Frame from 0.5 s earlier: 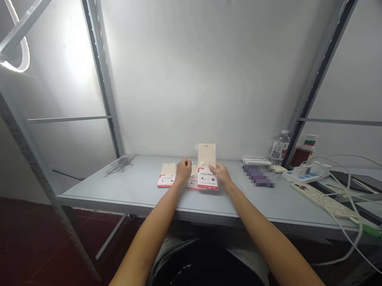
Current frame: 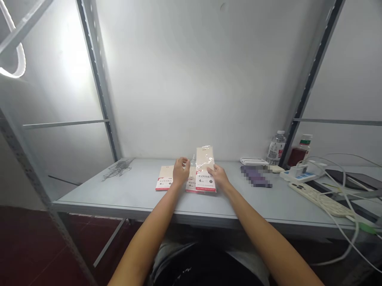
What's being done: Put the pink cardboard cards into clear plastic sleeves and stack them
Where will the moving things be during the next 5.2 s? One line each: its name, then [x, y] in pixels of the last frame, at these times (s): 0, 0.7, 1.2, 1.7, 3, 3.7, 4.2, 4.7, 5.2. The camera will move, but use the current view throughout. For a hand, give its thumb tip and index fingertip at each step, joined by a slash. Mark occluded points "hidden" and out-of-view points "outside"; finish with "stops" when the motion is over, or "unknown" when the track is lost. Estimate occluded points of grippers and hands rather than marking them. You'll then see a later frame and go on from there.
pink cardboard card: [205, 168] [201, 167] [168, 175] stops
pink cardboard card: [192, 181] [192, 181] [192, 181] [200, 178] [207, 170] [205, 168] [206, 168] [186, 172] [171, 176]
clear plastic sleeve: [205, 167] [203, 169] [225, 179] [227, 181] [227, 181] [227, 181] [227, 181] [227, 181] hidden
clear plastic sleeve: [192, 181] [192, 181] [192, 181] [200, 178] [207, 170] [205, 168] [207, 168] [226, 169] [230, 178]
left hand: [188, 162]/[189, 163] [194, 163]/[194, 168] [165, 172]/[163, 171] unknown
right hand: [206, 167]/[206, 167] [211, 163]/[207, 169] [233, 174]/[232, 174] [202, 170]/[200, 171] [204, 174]/[204, 179] [203, 167]/[201, 167] [209, 165]/[206, 170] [231, 165]/[227, 168] [229, 168]/[235, 171]

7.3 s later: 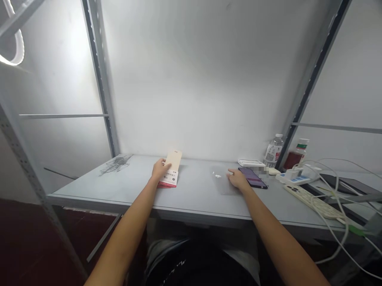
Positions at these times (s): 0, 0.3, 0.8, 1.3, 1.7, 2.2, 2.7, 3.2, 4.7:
pink cardboard card: [172, 168] [172, 168] [172, 167] [172, 168] [172, 168] [173, 168] [177, 168] [191, 176] [185, 168]
clear plastic sleeve: [223, 180] [224, 179] [222, 174] [224, 178] [224, 179] [225, 179] [215, 173] [205, 166] [200, 164]
left hand: [171, 165]/[168, 164] [171, 165]/[168, 164] [171, 165]/[168, 164] [171, 165]/[169, 164] [172, 165]/[169, 165] [172, 165]/[169, 165] [175, 163]/[173, 162] [189, 168]/[188, 168] [180, 162]/[182, 162]

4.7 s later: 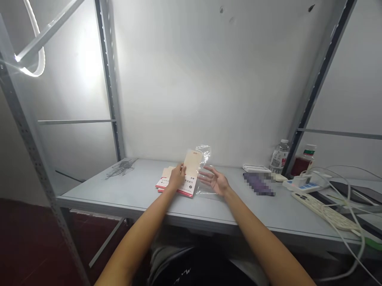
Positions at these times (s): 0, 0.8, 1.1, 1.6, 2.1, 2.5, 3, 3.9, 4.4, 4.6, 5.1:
pink cardboard card: [190, 172] [189, 172] [189, 169] [189, 169] [193, 170] [198, 172] [200, 175] [198, 178] [197, 183] [196, 181] [199, 176]
clear plastic sleeve: [205, 169] [202, 171] [202, 170] [202, 171] [199, 173] [201, 174] [201, 176] [199, 178] [197, 183] [197, 181] [199, 175]
left hand: [185, 166]/[187, 166] [184, 164]/[185, 162] [183, 164]/[185, 161] [183, 164]/[184, 160] [187, 164]/[187, 160] [193, 169]/[195, 168] [196, 177]/[190, 177] [192, 168]/[194, 175] [193, 171]/[188, 175] [191, 169]/[188, 174] [193, 170]/[197, 174]
right hand: [212, 167]/[204, 167] [205, 171]/[197, 175] [205, 171]/[197, 175] [205, 172]/[197, 176] [200, 175]/[196, 178] [204, 171]/[200, 179] [201, 175]/[199, 180] [199, 178]/[196, 181] [199, 179]/[196, 182] [198, 180]/[196, 182] [201, 176]/[199, 179]

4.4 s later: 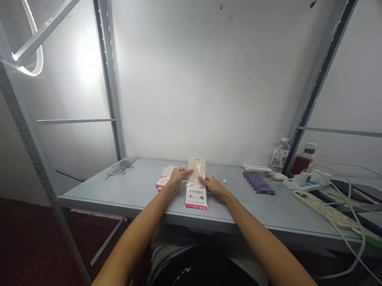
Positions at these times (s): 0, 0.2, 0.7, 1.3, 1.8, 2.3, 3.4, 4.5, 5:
pink cardboard card: [165, 177] [165, 177] [165, 177] [165, 177] [165, 177] [171, 177] [192, 175] [204, 185] [213, 174]
pink cardboard card: [196, 182] [196, 180] [199, 174] [197, 177] [199, 178] [210, 189] stops
clear plastic sleeve: [197, 182] [196, 180] [199, 174] [197, 176] [199, 178] [210, 189] stops
left hand: [192, 170]/[188, 174] [191, 168]/[187, 173] [193, 169]/[196, 173] [195, 172]/[192, 179] [186, 168]/[179, 168] [179, 178]/[167, 175] [190, 171]/[189, 173] [199, 181]/[198, 184] [204, 172]/[208, 172]
right hand: [199, 178]/[196, 180] [198, 179]/[196, 181] [200, 175]/[199, 178] [199, 177]/[198, 179] [201, 179]/[204, 184] [219, 175]/[224, 175] [232, 173]/[230, 176] unknown

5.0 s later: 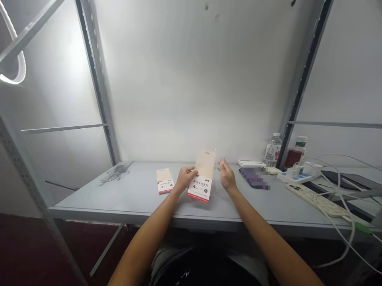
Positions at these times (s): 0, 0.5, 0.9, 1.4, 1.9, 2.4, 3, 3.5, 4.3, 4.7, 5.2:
pink cardboard card: [203, 176] [202, 167] [202, 169] [198, 166] [201, 174] [200, 175] [199, 174] [196, 171] [195, 170] stops
clear plastic sleeve: hidden hidden [216, 169] [216, 169] [215, 171] [219, 170] [214, 173] [208, 171] [205, 170] stops
left hand: [199, 172]/[203, 172] [199, 171]/[202, 169] [197, 170]/[200, 170] [195, 170]/[198, 169] [197, 172]/[200, 171] [196, 171]/[198, 173] [193, 169]/[195, 164] [190, 167]/[191, 162] [189, 166]/[189, 162] stops

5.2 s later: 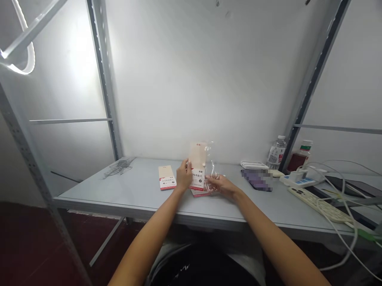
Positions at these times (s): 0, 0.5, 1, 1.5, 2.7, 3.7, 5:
pink cardboard card: [198, 166] [199, 167] [203, 167] [206, 169] [210, 170] [208, 171] [198, 183]
clear plastic sleeve: [207, 168] [202, 169] [206, 167] [206, 167] [209, 169] [207, 170] [198, 183]
left hand: [191, 162]/[192, 160] [193, 163]/[194, 163] [199, 166]/[200, 172] [200, 167]/[201, 171] [204, 171]/[205, 175] [202, 168]/[204, 173] [195, 169]/[188, 167]
right hand: [207, 178]/[204, 179] [205, 182]/[201, 183] [209, 174]/[206, 179] [207, 176]/[204, 179] [210, 171]/[206, 175] [208, 176]/[204, 178] [214, 175]/[214, 174]

